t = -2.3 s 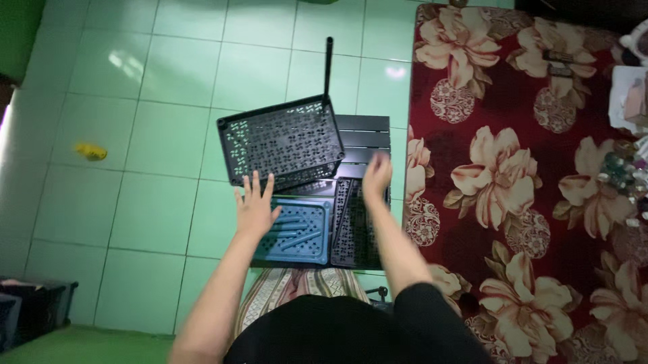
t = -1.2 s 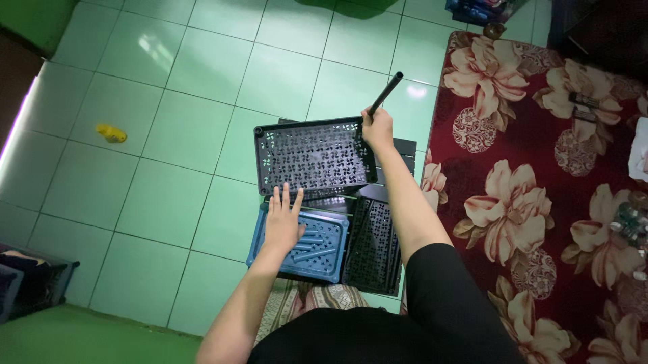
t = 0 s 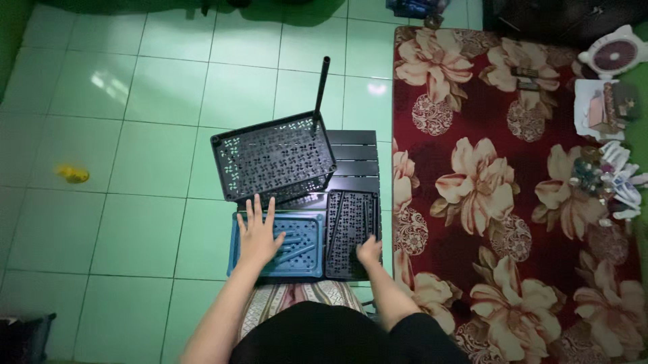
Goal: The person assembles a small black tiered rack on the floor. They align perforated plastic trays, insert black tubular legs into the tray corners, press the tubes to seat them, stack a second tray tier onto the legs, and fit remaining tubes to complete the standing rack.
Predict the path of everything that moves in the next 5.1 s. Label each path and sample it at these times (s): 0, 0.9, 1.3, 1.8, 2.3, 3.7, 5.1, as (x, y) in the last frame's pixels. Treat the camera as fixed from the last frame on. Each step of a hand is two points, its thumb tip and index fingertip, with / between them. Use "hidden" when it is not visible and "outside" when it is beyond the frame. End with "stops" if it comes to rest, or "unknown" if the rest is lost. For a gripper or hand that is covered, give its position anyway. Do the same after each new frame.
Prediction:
black tube leg: (366, 217) (365, 223) (361, 184) (275, 179) (273, 179) (381, 154) (357, 146)
left hand: (283, 235)/(272, 198) (280, 236)/(265, 200) (280, 223)/(262, 194) (266, 192)/(266, 175) (268, 198)/(265, 179) (276, 213)/(259, 187) (276, 213)/(261, 182)
right hand: (358, 241)/(372, 232) (352, 239)/(357, 231) (347, 212)/(353, 205) (287, 206)/(284, 186) (280, 208)/(280, 190) (351, 158)/(357, 153) (336, 158)/(340, 158)

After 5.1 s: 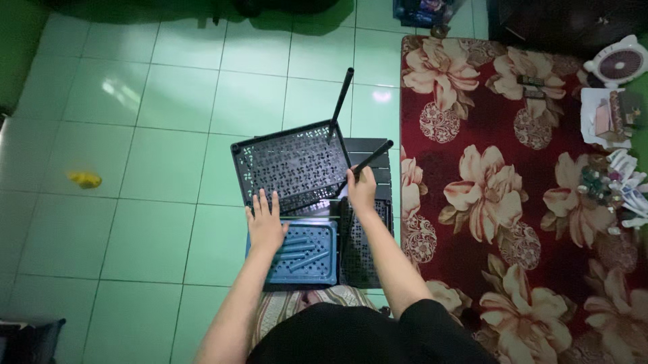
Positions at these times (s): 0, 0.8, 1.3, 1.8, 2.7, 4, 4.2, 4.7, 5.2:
left hand: (287, 224)/(273, 193) (286, 228)/(273, 192) (286, 230)/(272, 194) (284, 229)/(272, 193) (284, 229)/(272, 193) (256, 212)/(245, 203) (249, 206)/(236, 199) (259, 203)/(242, 203) (264, 217)/(249, 219)
right hand: (349, 171)/(354, 170) (348, 173)/(351, 171) (348, 175)/(350, 173) (343, 179)/(351, 166) (350, 174)/(349, 171) (348, 184)/(357, 172) (343, 187)/(348, 170) (349, 195)/(352, 171) (349, 181)/(350, 160)

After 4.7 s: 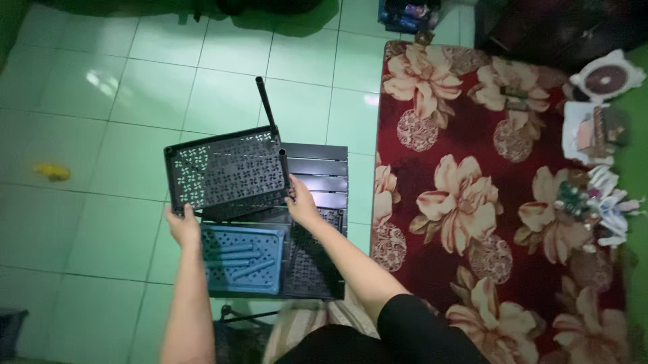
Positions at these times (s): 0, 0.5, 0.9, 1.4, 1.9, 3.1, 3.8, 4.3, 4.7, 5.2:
black perforated tiered rack: (227, 171) (224, 175) (231, 187) (227, 186) (239, 195) (231, 167) stops
black tube leg: (286, 172) (286, 161) (292, 149) (271, 124) (269, 119) (256, 78) stops
black tube leg: (298, 245) (298, 245) (298, 245) (298, 245) (298, 245) (298, 245) (307, 248) (274, 224) (191, 116) (253, 177)
left hand: (187, 203)/(171, 202) (191, 219)/(176, 219) (215, 234)/(195, 237) (239, 237)/(216, 245) (261, 242)/(248, 257) (281, 263)/(245, 284) (305, 297)/(268, 302) (286, 281)/(252, 288) (243, 201)/(233, 188) (266, 213)/(258, 206)
right hand: (286, 200)/(290, 176) (290, 186)/(292, 164) (296, 177)/(291, 160) (284, 158)/(274, 141) (282, 150)/(270, 138) (299, 187)/(290, 185) (312, 233)/(304, 231) (303, 238)/(293, 233) (228, 159)/(211, 156) (231, 141)/(211, 137)

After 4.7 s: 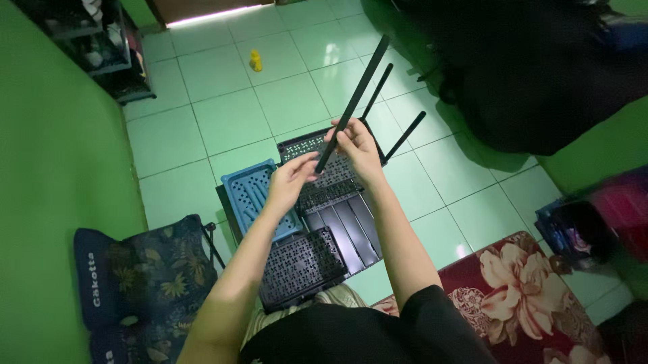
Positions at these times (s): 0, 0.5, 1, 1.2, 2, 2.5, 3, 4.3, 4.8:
black tube leg: (351, 105) (331, 169) (287, 178) (287, 168) (302, 111) (286, 120) (280, 122) (271, 113) (273, 111)
left hand: (311, 164)/(316, 154) (307, 192)/(309, 185) (257, 182)/(260, 178) (263, 170)/(258, 160) (315, 221)/(300, 185) (314, 223)/(298, 186) (301, 194)/(289, 180) (277, 135)/(275, 134) (276, 138)/(275, 135)
right hand: (338, 134)/(334, 123) (351, 132)/(347, 115) (327, 178)/(325, 165) (323, 173)/(325, 164) (284, 134)/(287, 128) (281, 138)/(282, 133) (310, 166)/(319, 153) (317, 172)/(319, 157) (316, 174)/(318, 159)

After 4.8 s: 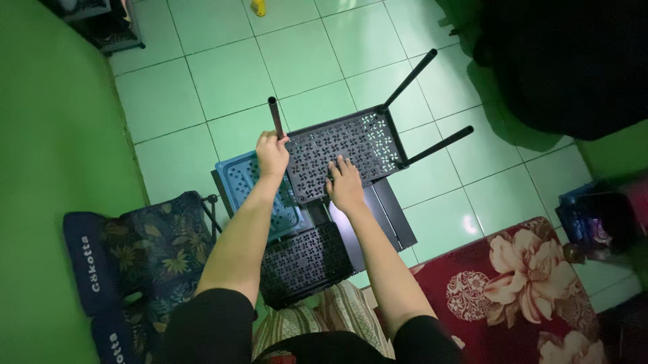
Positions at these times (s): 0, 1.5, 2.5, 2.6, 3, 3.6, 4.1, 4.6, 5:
black tube leg: (277, 120) (300, 159) stops
black tube leg: hidden (315, 284) (335, 226) (350, 213) (407, 178) (419, 192) (402, 217) (399, 206) (414, 200)
left hand: (283, 138)/(282, 135) (263, 263)/(251, 244) (272, 231)/(268, 224) (289, 225)/(291, 217) (358, 231)/(362, 212) (379, 251)/(376, 230) (355, 244)/(350, 234) (324, 255)/(297, 250) (360, 258)/(326, 236)
right hand: (328, 181)/(332, 162) (317, 291)/(310, 276) (336, 229)/(334, 218) (351, 210)/(348, 196) (420, 195)/(412, 173) (437, 219)/(424, 196) (442, 251)/(497, 193) (467, 181)/(492, 147) (469, 171)/(491, 145)

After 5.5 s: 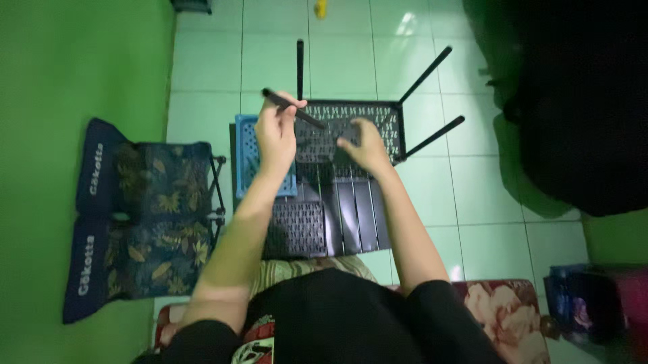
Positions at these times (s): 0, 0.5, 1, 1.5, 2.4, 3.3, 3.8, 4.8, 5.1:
black tube leg: (300, 70) (300, 70) (300, 70) (300, 70) (300, 70) (300, 70) (300, 70) (305, 83) (311, 76)
black tube leg: (294, 109) (286, 123) (285, 127) (299, 146) (297, 141) (295, 145) stops
left hand: (293, 103)/(293, 98) (290, 124)/(288, 117) (289, 128)/(288, 123) (305, 155)/(297, 150) (306, 154)/(295, 153) (300, 156)/(297, 154) (301, 161)/(297, 158) (305, 168)/(296, 163) (307, 166)/(298, 165)
right hand: (339, 141)/(356, 118) (336, 165)/(343, 141) (337, 165)/(343, 141) (348, 167)/(349, 147) (345, 172)/(347, 148) (342, 174)/(344, 148) (344, 176)/(345, 151) (397, 162)/(406, 160) (400, 161)/(405, 158)

